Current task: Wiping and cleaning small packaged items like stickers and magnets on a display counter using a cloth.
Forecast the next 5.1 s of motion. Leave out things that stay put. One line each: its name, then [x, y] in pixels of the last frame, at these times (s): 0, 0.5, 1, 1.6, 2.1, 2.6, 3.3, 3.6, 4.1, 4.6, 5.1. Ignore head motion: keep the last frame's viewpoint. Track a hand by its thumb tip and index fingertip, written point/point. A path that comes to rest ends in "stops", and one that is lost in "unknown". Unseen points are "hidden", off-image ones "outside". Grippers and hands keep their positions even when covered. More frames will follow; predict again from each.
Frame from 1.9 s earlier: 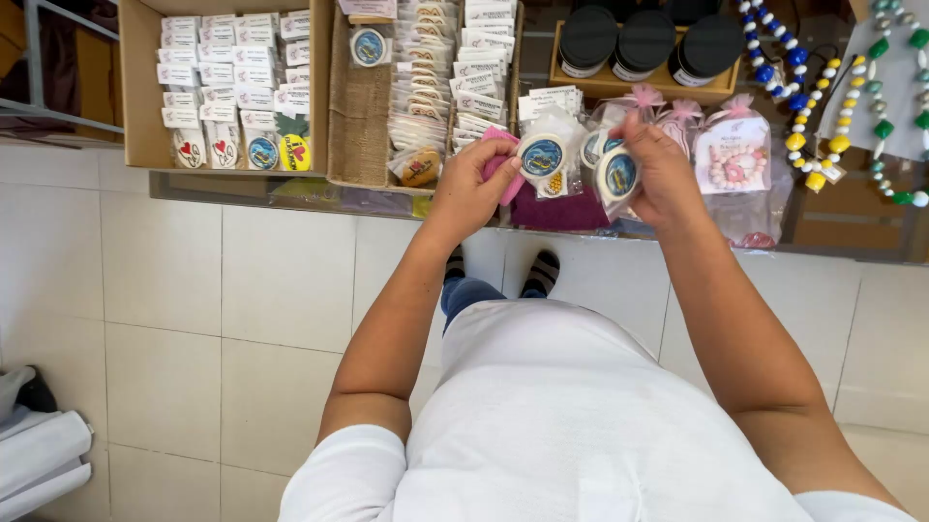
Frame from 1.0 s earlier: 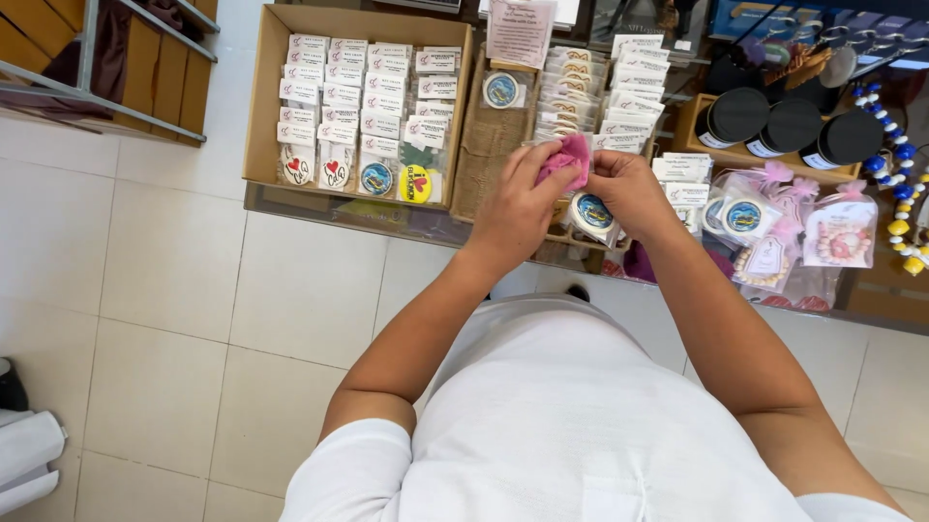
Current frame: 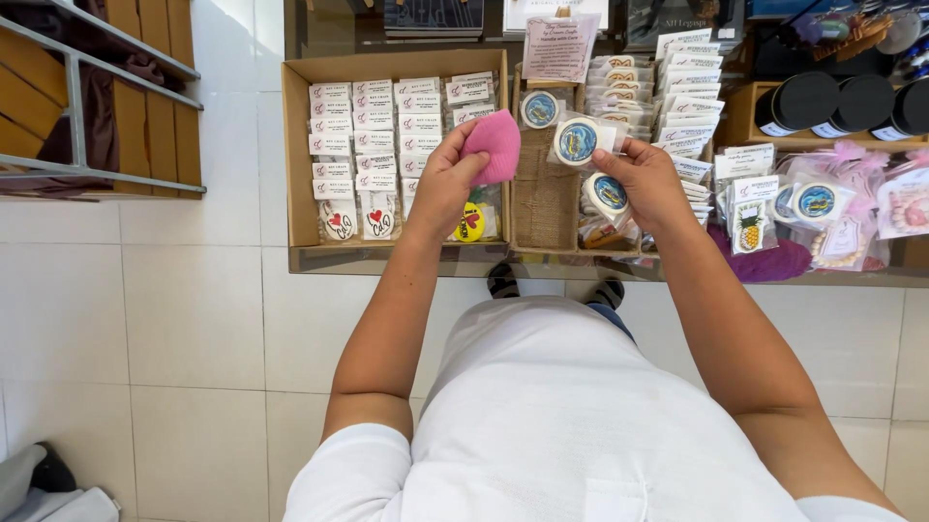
pink cloth: [493, 146] [481, 156] [477, 159] [489, 157] [565, 175] [586, 157] [677, 175] [702, 197] [659, 166] [611, 184] [495, 144]
round blue magnet in clear packet: [576, 141] [555, 139] [534, 118] [538, 110] stops
round blue magnet in clear packet: [608, 193] [580, 186] [545, 159] [570, 160] [607, 150] [663, 157] [697, 166] [682, 164] [674, 184] [637, 213] [579, 129]
left hand: [484, 153]/[491, 122] [471, 144]/[482, 129] [467, 149]/[478, 132] [486, 152]/[490, 130] [581, 174]/[576, 151] [599, 169]/[582, 136] [657, 201]/[682, 177] [692, 222]/[705, 212] [646, 194]/[664, 179] [605, 194]/[627, 169] [480, 135]/[489, 117]
right hand: [598, 153]/[595, 146] [578, 149]/[576, 145] [550, 126]/[550, 122] [576, 126]/[581, 103] [625, 143]/[641, 105] [680, 160]/[671, 138] [707, 166]/[694, 149] [701, 167]/[686, 149] [688, 176]/[672, 160] [647, 201]/[636, 189] [591, 130]/[595, 112]

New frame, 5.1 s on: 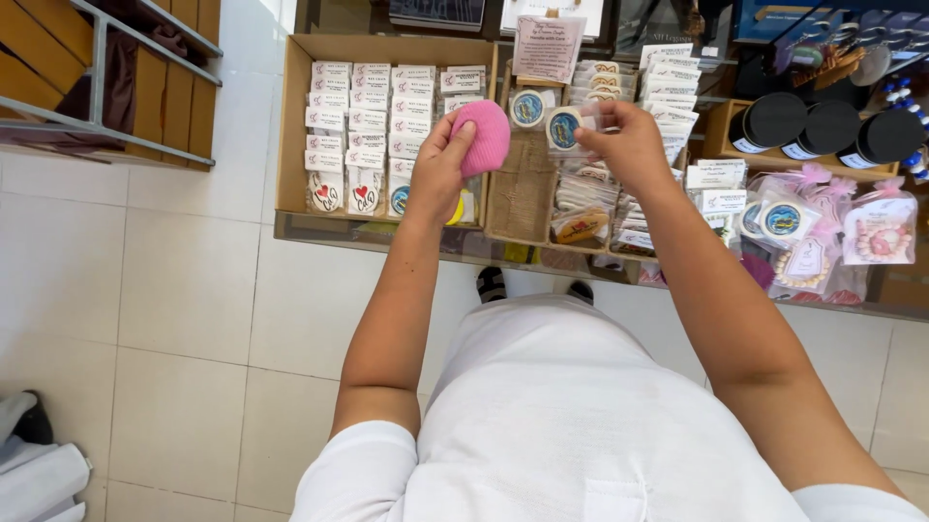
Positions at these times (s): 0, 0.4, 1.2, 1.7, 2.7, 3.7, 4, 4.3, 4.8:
pink cloth: [482, 136] [469, 134] [471, 133] [479, 143] [519, 151] [666, 218] [696, 240] stops
round blue magnet in clear packet: [565, 129] [526, 126] [525, 121] [518, 116] stops
left hand: [467, 125]/[479, 110] [455, 122]/[467, 108] [456, 121]/[470, 107] [465, 131]/[477, 118] [518, 153]/[521, 127] [676, 223]/[667, 196] [712, 240]/[716, 221] [701, 234]/[702, 220] [699, 243]/[702, 213]
right hand: [578, 133]/[585, 116] [540, 130]/[549, 112] [546, 130]/[557, 105] [521, 163]/[545, 138] [555, 169]/[548, 148] [761, 232]/[789, 204] [756, 239]/[783, 210] [756, 239]/[781, 217] [770, 231]/[782, 216]

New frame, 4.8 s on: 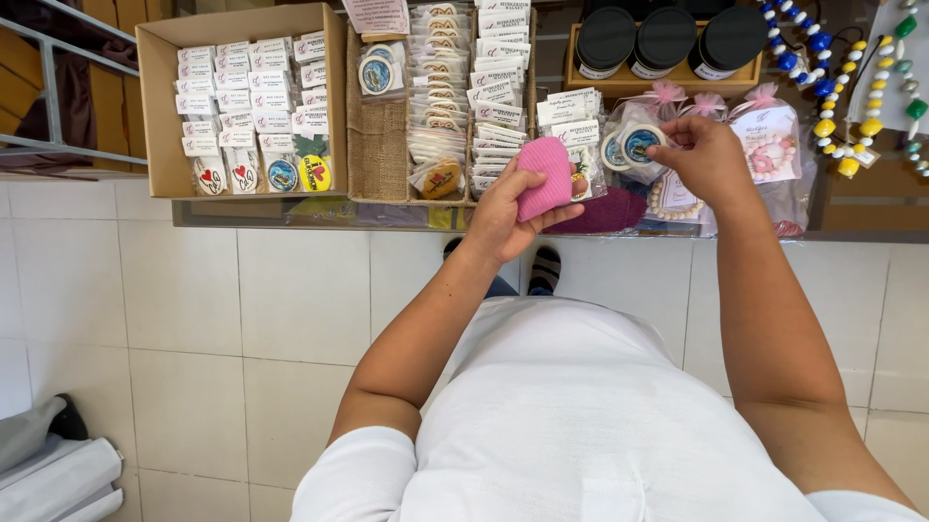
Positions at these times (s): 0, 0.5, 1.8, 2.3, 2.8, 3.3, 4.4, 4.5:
pink cloth: [543, 177] [578, 137] [363, 91] [346, 120] [301, 103] [273, 101] [290, 102] [293, 104]
round blue magnet in clear packet: [640, 145] [606, 131] [411, 112] [365, 117] [371, 76] [364, 95] [384, 88] [388, 89]
left hand: [540, 173]/[551, 143] [566, 163]/[570, 116] [350, 112]/[354, 76] [340, 128]/[351, 93] [292, 112]/[294, 80] [259, 109]/[261, 76] [279, 110]/[281, 76] [281, 111]/[284, 78]
right hand: [649, 154]/[662, 137] [623, 134]/[614, 116] [454, 113]/[446, 99] [413, 109]/[419, 102] [412, 81]/[424, 71] [391, 98]/[399, 83] [407, 109]/[416, 79] [407, 112]/[417, 84]

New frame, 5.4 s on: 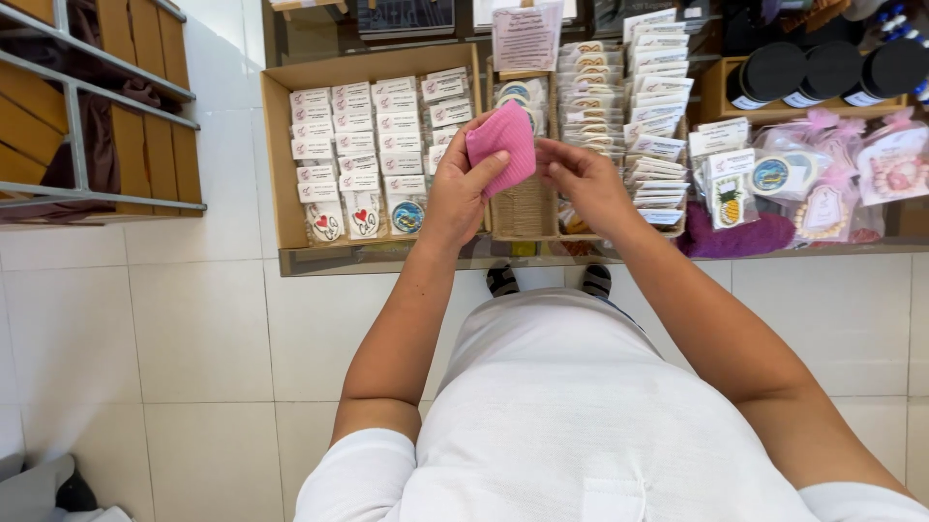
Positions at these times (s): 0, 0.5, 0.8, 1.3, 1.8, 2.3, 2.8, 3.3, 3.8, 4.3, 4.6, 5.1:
pink cloth: [502, 146] [611, 170] [659, 182] [703, 197] [720, 211] [723, 208] [762, 175] [689, 157] [667, 171] [564, 122] [562, 155] [502, 191]
round blue magnet in clear packet: [769, 175] [769, 175] [769, 175] [769, 175] [767, 184] [805, 171] [790, 183] [706, 171] [652, 143] [623, 160] [577, 202] [531, 166]
left hand: [501, 154]/[495, 116] [622, 175]/[619, 146] [672, 187]/[670, 160] [715, 201]/[709, 176] [731, 215]/[726, 190] [739, 215]/[721, 175] [729, 195]/[758, 163] [667, 194]/[701, 158] [639, 201]/[669, 167] [543, 146]/[568, 110] [549, 165]/[572, 132] [497, 194]/[512, 157]
right hand: [551, 167]/[538, 143] [736, 152]/[741, 131] [767, 181]/[775, 165] [775, 177]/[780, 160] [778, 172]/[788, 167] [817, 156]/[810, 155] [765, 176]/[743, 149] [701, 169]/[683, 142] [690, 136]/[651, 127] [647, 145]/[626, 134] [591, 187]/[581, 178] [557, 160]/[557, 147]

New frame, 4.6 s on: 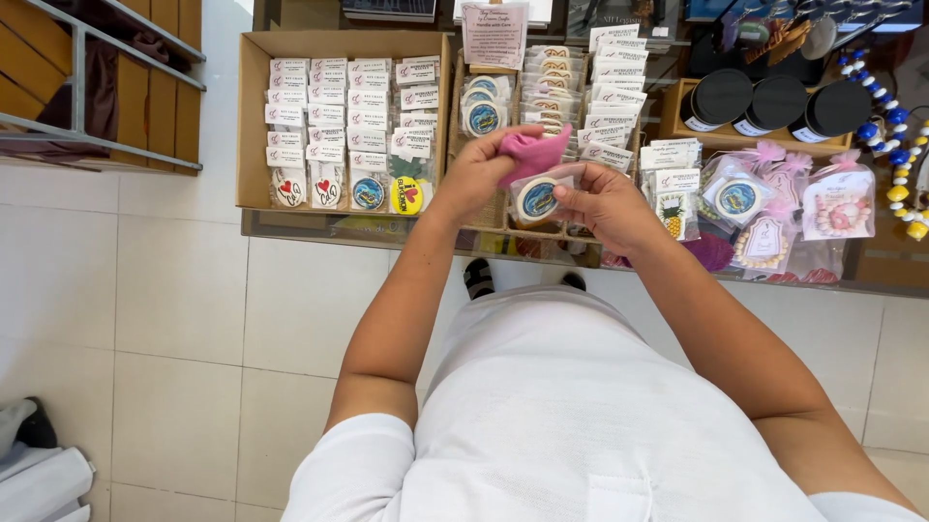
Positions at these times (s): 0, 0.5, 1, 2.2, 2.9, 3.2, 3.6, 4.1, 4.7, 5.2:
pink cloth: [533, 152] [474, 181] [412, 132] [427, 149] [438, 154] [455, 149] [552, 165] [681, 194] stops
round blue magnet in clear packet: [539, 199] [505, 160] [480, 145] [480, 130] stops
left hand: [519, 161]/[544, 132] [467, 184]/[486, 150] [403, 131]/[408, 97] [418, 149]/[428, 121] [430, 153]/[440, 126] [449, 143]/[455, 116] [551, 158]/[556, 130] [700, 231]/[694, 157] [708, 203]/[695, 185] [702, 205]/[686, 179]
right hand: [558, 188]/[550, 178] [530, 158]/[533, 146] [494, 148]/[503, 120] [488, 169]/[487, 143] [479, 174]/[479, 151] [488, 173]/[483, 152] [566, 165]/[559, 148] [677, 186]/[691, 171] [746, 197]/[749, 185] [736, 191]/[745, 187]

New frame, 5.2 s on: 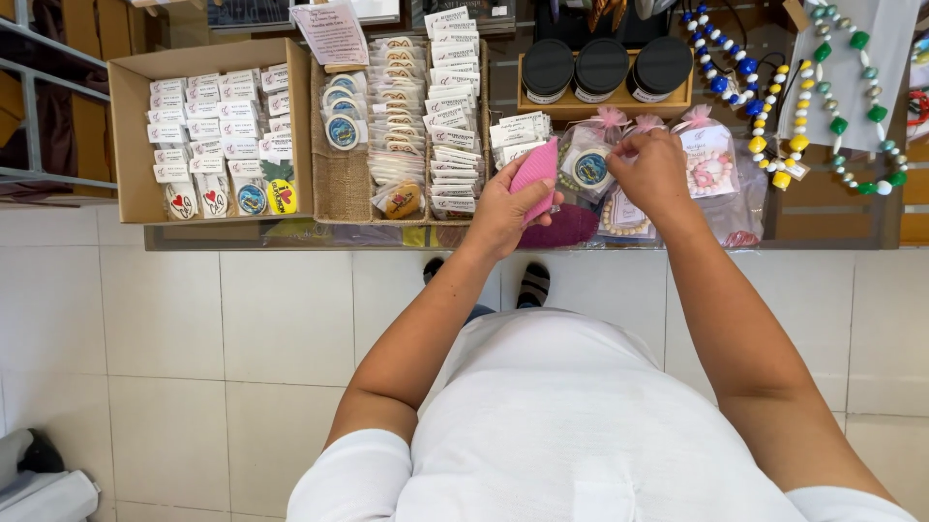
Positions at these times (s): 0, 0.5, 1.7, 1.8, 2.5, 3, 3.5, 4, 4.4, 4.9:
pink cloth: [536, 177] [530, 179] [584, 161] [591, 161] [605, 169] [573, 165] [547, 171] [505, 163] [455, 111] [428, 122]
round blue magnet in clear packet: [589, 168] [596, 157] [600, 153] [607, 152] [622, 154] [608, 154] [579, 152] [536, 147] [475, 137] hidden
round blue magnet in clear packet: hidden hidden hidden hidden hidden [610, 166] [601, 166] [593, 162] stops
left hand: [547, 180]/[543, 155] [525, 169]/[536, 158] [587, 146]/[588, 104] [594, 146]/[594, 119] [605, 156]/[604, 149] [579, 149]/[578, 143] [551, 151]/[551, 147] [508, 133]/[504, 131] [444, 148]/[445, 103] [411, 159]/[426, 126]
right hand: [610, 160]/[620, 155] [614, 156]/[622, 153] [616, 153]/[618, 148] [618, 156]/[621, 151] [633, 155]/[633, 145] [632, 146]/[624, 150] [635, 137]/[633, 126] [557, 144]/[545, 136] [512, 129]/[497, 121] [470, 120]/[452, 118]

